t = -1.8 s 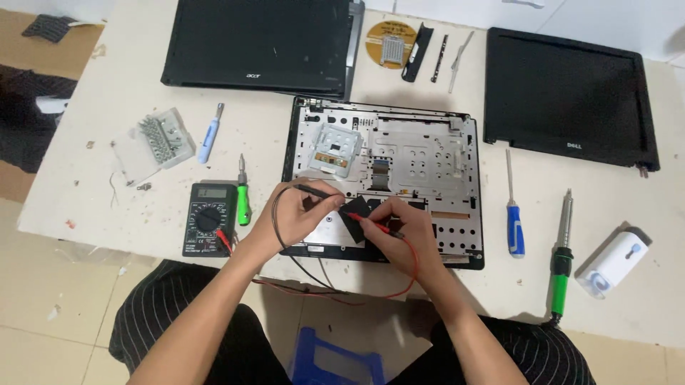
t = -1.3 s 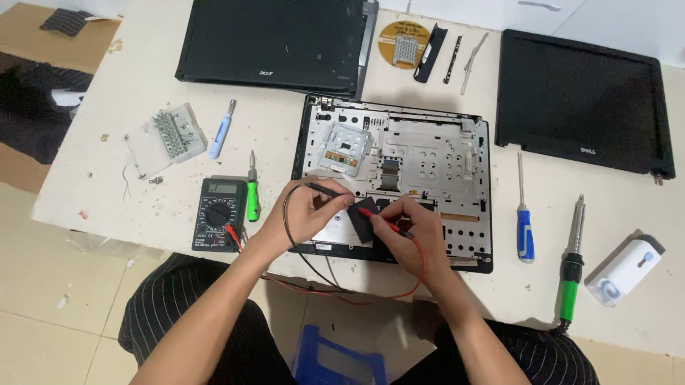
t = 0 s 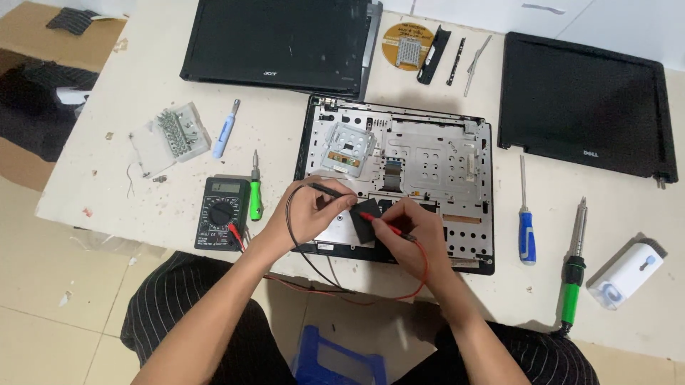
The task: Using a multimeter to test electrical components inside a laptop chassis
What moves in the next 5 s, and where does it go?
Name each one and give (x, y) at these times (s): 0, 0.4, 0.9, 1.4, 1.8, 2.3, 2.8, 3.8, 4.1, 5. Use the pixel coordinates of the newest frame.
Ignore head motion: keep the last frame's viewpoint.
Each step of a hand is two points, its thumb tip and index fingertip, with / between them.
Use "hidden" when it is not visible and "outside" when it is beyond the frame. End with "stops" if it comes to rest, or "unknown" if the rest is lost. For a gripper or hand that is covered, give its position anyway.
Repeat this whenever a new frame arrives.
black multimeter probe: (329, 191) (328, 191) (328, 192) (328, 191) (326, 191) (298, 178) (317, 190) stops
left hand: (353, 196)/(355, 197) (353, 198)/(355, 197) (354, 197)/(355, 197) (355, 197)/(356, 198) (354, 197)/(355, 199) (328, 180)/(330, 191) (345, 194)/(345, 200) stops

